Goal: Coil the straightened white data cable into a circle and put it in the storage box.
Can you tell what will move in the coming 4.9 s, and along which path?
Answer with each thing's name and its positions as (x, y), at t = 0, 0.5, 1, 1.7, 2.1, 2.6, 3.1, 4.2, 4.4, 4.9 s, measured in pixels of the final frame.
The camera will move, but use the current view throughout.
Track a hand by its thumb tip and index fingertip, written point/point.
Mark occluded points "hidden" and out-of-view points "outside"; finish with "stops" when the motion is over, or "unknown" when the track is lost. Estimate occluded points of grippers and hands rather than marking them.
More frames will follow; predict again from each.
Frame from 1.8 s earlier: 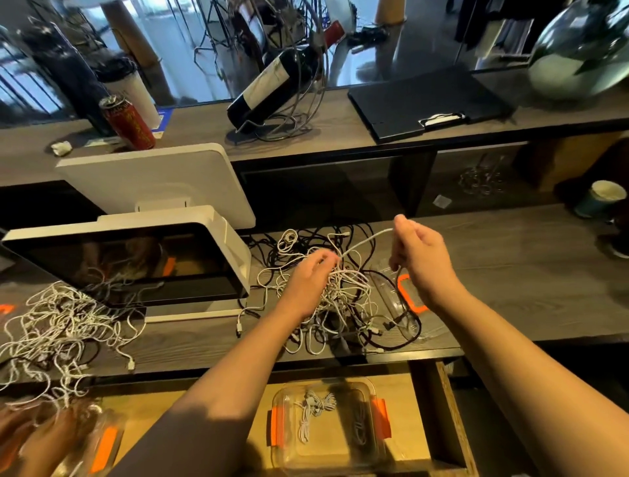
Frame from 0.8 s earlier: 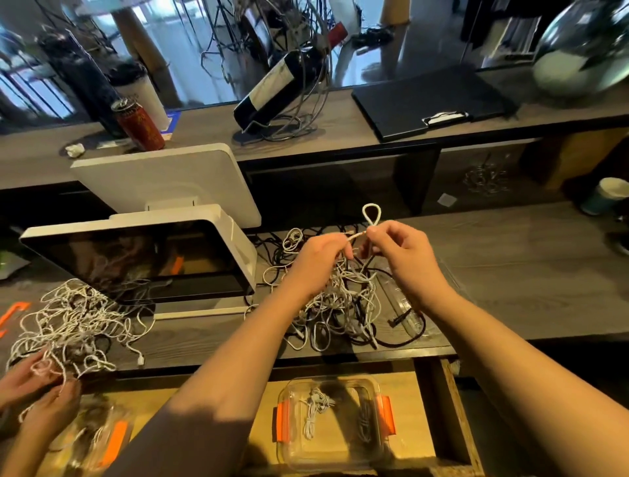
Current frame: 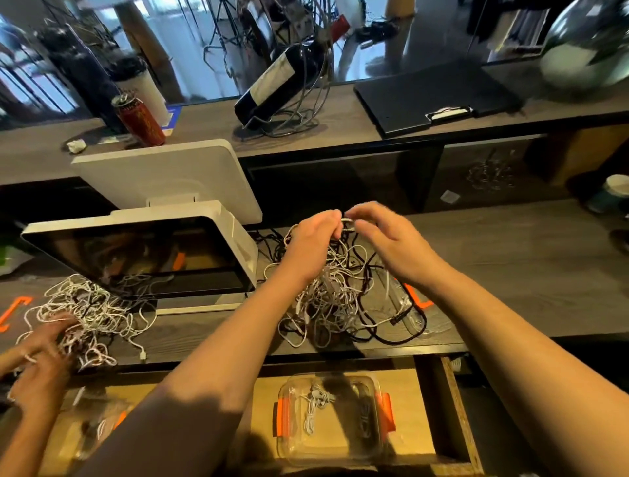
white data cable: (345, 221) (350, 218) (349, 217) (328, 217) (349, 210) (328, 241) (345, 263) (359, 282) (361, 282) (349, 317)
left hand: (335, 207)/(338, 237) (301, 251)/(309, 269) (288, 185)/(292, 214) (295, 230)/(297, 261) (286, 217)/(282, 241) (319, 223)/(319, 256) (309, 268)/(304, 292) (291, 282)/(289, 313) (311, 277)/(307, 306) (317, 301)/(339, 303)
right hand: (354, 222)/(344, 216) (365, 202)/(364, 213) (402, 218)/(392, 215) (357, 209)/(350, 227) (394, 222)/(385, 222) (323, 237)/(326, 261) (384, 253)/(379, 270) (407, 268)/(413, 294) (401, 283)/(403, 306) (369, 318)/(365, 326)

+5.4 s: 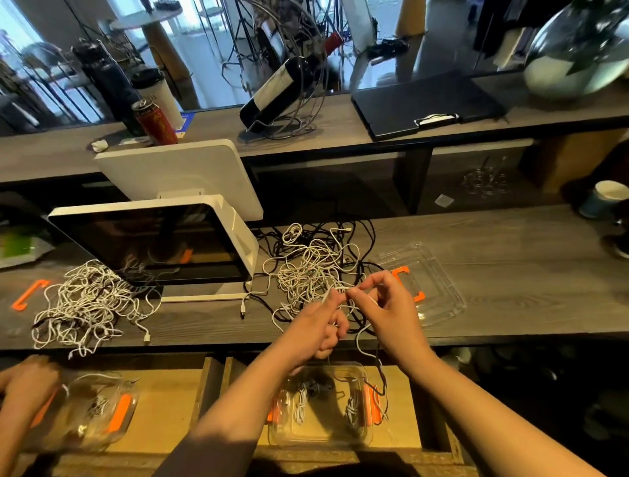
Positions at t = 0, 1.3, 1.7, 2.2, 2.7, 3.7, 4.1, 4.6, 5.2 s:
white data cable: (346, 293) (313, 367) (332, 345) (335, 323) (330, 320) (300, 317) (276, 332) (283, 338) (305, 346)
left hand: (340, 288)/(354, 289) (318, 279)/(341, 297) (326, 291)/(364, 345) (343, 320)/(352, 342) (322, 301)/(351, 294) (279, 268)/(311, 266) (254, 267)/(281, 267) (299, 274)/(331, 347) (324, 337)/(333, 366)
right hand: (350, 289)/(356, 290) (304, 380)/(317, 394) (328, 331)/(338, 324) (344, 317)/(346, 313) (351, 319)/(356, 345) (316, 351)/(305, 331) (272, 378)/(276, 388) (278, 335)/(278, 332) (309, 323)/(341, 325)

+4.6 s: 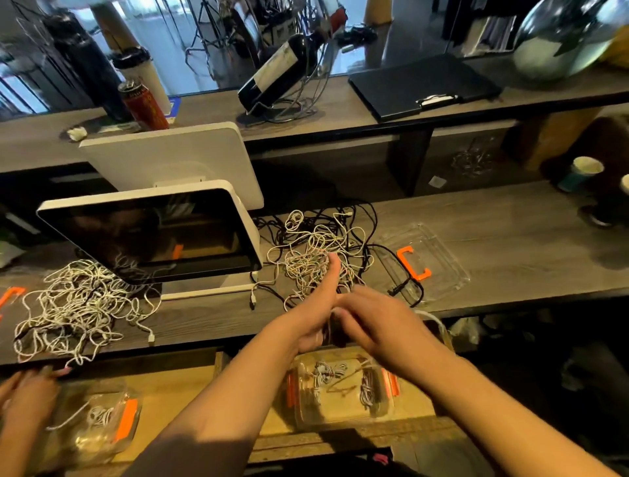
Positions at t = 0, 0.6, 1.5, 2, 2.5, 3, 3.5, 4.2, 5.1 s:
white data cable: (332, 317) (353, 322) (330, 279) (322, 276) (346, 298) (340, 330) (356, 325) (339, 301) (307, 318)
left hand: (339, 253)/(375, 322) (374, 312)/(381, 339) (314, 239)/(347, 232) (306, 230)/(335, 228) (353, 243)/(377, 258) (365, 266)/(379, 338) (379, 330)/(359, 364) (336, 265)/(368, 265) (303, 251)/(328, 259)
right hand: (335, 312)/(326, 311) (357, 299)/(385, 300) (356, 304)/(349, 325) (325, 324)/(326, 349) (322, 325)/(329, 340) (345, 316)/(367, 306) (359, 317)/(366, 313) (373, 301)/(372, 325) (314, 356)/(310, 354)

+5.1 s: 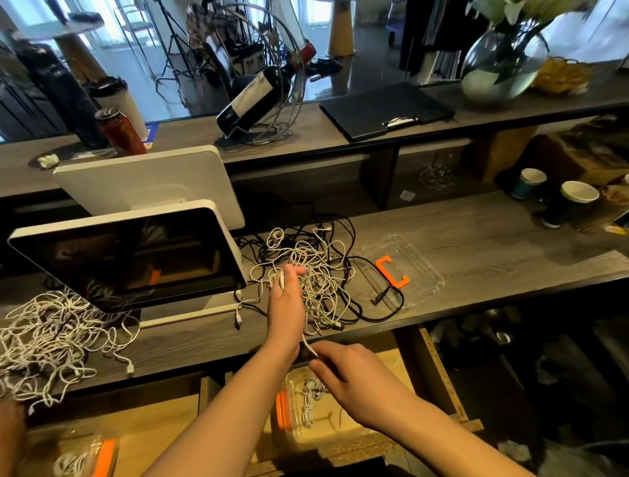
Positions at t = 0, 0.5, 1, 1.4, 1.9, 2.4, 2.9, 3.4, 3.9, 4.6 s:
white data cable: (297, 325) (330, 330) (323, 359) (337, 352) (333, 334) (305, 307) (300, 308) (312, 318) (301, 298) (291, 293)
left hand: (289, 261)/(313, 268) (343, 291)/(364, 335) (352, 309)/(369, 352) (363, 332)/(359, 366) (345, 303)/(364, 310) (290, 274)/(316, 266) (290, 278)/(320, 280) (314, 284)/(341, 290) (290, 265)/(322, 264) (306, 271)/(313, 285)
right hand: (306, 360)/(302, 360) (313, 346)/(315, 348) (332, 339)/(350, 333) (356, 324)/(367, 327) (357, 303)/(364, 321) (330, 324)/(327, 349) (350, 296)/(349, 324) (360, 289)/(355, 315) (317, 324)/(323, 359) (290, 363)/(290, 381)

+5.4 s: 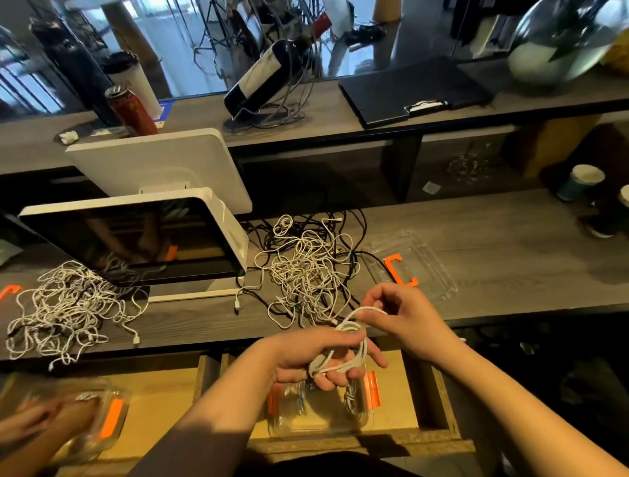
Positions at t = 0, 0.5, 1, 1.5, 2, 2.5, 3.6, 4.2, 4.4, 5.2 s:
white data cable: (340, 346) (356, 330) (344, 302) (352, 290) (290, 278) (337, 360) (357, 315) (355, 317) (348, 302) (342, 330)
left hand: (372, 327)/(386, 360) (362, 299)/(382, 311) (325, 272)/(358, 264) (334, 267)/(365, 255) (298, 258)/(304, 252) (353, 321)/(358, 344) (354, 285)/(376, 280) (351, 292)/(374, 292) (352, 287)/(359, 282) (348, 318)/(349, 325)
right hand: (356, 315)/(359, 311) (373, 302)/(381, 315) (366, 306)/(358, 338) (348, 305)/(335, 310) (329, 348)/(334, 367) (345, 322)/(343, 315) (341, 329)/(338, 327) (343, 343)/(343, 341) (340, 333)/(347, 331) (345, 355)/(346, 342)

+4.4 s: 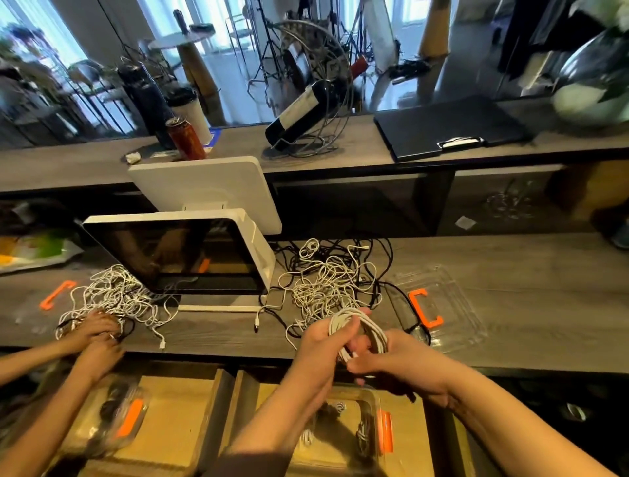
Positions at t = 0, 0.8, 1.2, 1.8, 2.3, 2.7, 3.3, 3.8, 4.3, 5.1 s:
white data cable: (358, 334) (350, 363) (349, 366) (346, 368) (350, 359) (360, 353) (356, 374) (345, 372) (351, 373) (348, 346)
left hand: (363, 320)/(372, 315) (357, 351)/(359, 358) (358, 344)/(357, 367) (348, 326)/(343, 379) (322, 318)/(326, 363) (334, 312)/(342, 327) (358, 348)/(339, 370) (340, 343)/(345, 341) (341, 346)/(355, 333) (351, 350)/(354, 343)
right hand: (346, 366)/(353, 364) (351, 389)/(352, 376) (361, 361)/(365, 356) (368, 361)/(371, 369) (338, 407)/(325, 389) (349, 390)/(336, 394) (353, 377)/(360, 406) (355, 373)/(344, 362) (341, 352)/(347, 366) (359, 325)/(370, 308)

